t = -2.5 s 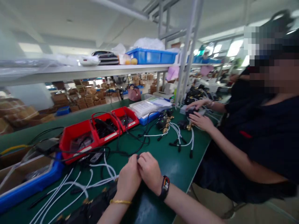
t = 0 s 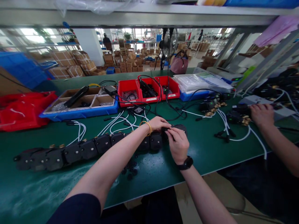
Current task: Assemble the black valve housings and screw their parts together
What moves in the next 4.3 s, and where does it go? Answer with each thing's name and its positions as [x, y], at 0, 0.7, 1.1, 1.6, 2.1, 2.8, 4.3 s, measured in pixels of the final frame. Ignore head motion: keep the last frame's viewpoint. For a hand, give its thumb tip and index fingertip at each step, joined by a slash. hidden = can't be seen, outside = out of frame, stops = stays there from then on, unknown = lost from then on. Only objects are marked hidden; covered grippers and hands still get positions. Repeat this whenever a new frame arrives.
black valve housing: [167, 133] [167, 134] [166, 134] [166, 135] [166, 135] [167, 134] [171, 139]
left hand: [172, 126]/[170, 127] [172, 126]/[170, 127] [172, 127]/[170, 127] [172, 128]/[170, 128] [173, 129]/[170, 128] [172, 127]/[170, 127] [158, 130]/[159, 127]
right hand: [168, 132]/[167, 131] [167, 131]/[167, 131] [168, 133]/[167, 134] [168, 136]/[168, 136] [169, 134]/[168, 133] [169, 133]/[167, 132] [146, 166]/[138, 158]

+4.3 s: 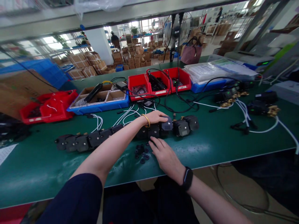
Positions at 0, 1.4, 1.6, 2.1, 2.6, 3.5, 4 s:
black valve housing: [166, 127] [166, 129] [162, 128] stops
left hand: [168, 120]/[170, 118] [168, 137]/[163, 123] [165, 131]/[163, 123] stops
right hand: [157, 151]/[149, 144] [173, 139]/[173, 139] [165, 128]/[162, 127] [160, 129]/[159, 129] [160, 129]/[159, 129] [161, 131]/[159, 128] [161, 132]/[160, 128]

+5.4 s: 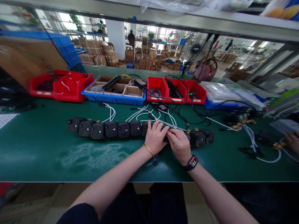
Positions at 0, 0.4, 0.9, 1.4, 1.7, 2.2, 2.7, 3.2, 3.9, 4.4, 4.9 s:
small black cap: hidden hidden hidden hidden hidden hidden hidden hidden hidden [151, 146] [166, 143]
left hand: [167, 142]/[169, 128] [168, 140]/[168, 128] [163, 142]/[167, 125] [157, 139]/[160, 125] [157, 137]/[158, 125] [156, 135]/[157, 123] [155, 135]/[156, 124] [156, 135]/[156, 124] [156, 134]/[156, 124] [146, 134]/[147, 122] [147, 134]/[146, 121]
right hand: [168, 135]/[166, 133] [167, 134]/[165, 134] [173, 144]/[168, 138] [160, 155]/[159, 150] [164, 150]/[164, 149] [157, 131]/[153, 127] [155, 131]/[152, 127] [156, 131]/[153, 129] [155, 130]/[153, 129] [163, 151]/[153, 146] [168, 146]/[167, 143]

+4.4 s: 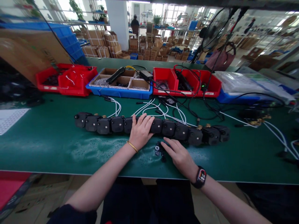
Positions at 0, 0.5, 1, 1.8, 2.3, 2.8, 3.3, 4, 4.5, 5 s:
small black cap: [160, 144] [176, 142] hidden hidden hidden hidden hidden hidden hidden hidden
left hand: [154, 131]/[155, 118] [155, 130]/[154, 118] [153, 126]/[152, 115] [153, 126]/[152, 117] [153, 126]/[152, 117] [154, 129]/[153, 118] [139, 129]/[141, 117] [137, 125]/[137, 115] stops
right hand: [172, 149]/[162, 144] [178, 145]/[177, 141] [152, 120]/[150, 118] [151, 120]/[151, 121] [153, 120]/[150, 119] [156, 127]/[151, 120] [163, 150]/[163, 146] [133, 119]/[132, 119] [135, 119]/[134, 119] [134, 121]/[134, 121]

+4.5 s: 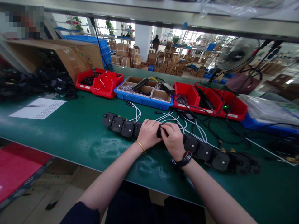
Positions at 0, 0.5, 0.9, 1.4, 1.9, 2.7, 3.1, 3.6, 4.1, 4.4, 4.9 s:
small black cap: hidden hidden hidden hidden [184, 173] [192, 169] hidden hidden hidden hidden hidden
left hand: [162, 134]/[162, 125] [161, 135]/[161, 125] [161, 135]/[161, 125] [161, 135]/[161, 125] [150, 138]/[155, 127] [151, 140]/[153, 125] [151, 135]/[150, 121] [151, 136]/[148, 121] [152, 136]/[148, 120] [149, 133]/[149, 118] [148, 132]/[149, 118]
right hand: [162, 128]/[160, 127] [161, 129]/[160, 129] [160, 129]/[160, 129] [161, 132]/[159, 129] [184, 176]/[187, 172] [193, 173]/[187, 166] [149, 125]/[148, 125] [147, 130]/[145, 126] [150, 123]/[149, 124] [148, 128]/[144, 128] [147, 127]/[145, 126]

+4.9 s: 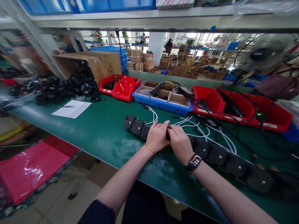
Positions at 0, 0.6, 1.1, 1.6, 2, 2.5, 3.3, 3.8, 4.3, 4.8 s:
left hand: [170, 137]/[171, 123] [170, 138]/[171, 123] [171, 139]/[171, 130] [170, 136]/[170, 129] [170, 138]/[170, 126] [174, 141]/[171, 122] [172, 139]/[169, 122] stops
right hand: [170, 132]/[167, 130] [170, 132]/[168, 132] [171, 134]/[167, 134] [170, 141]/[165, 134] [168, 136]/[167, 136] [171, 134]/[168, 133] [168, 132]/[168, 132] [167, 131]/[169, 133] [169, 134]/[167, 133] [169, 134]/[166, 132]

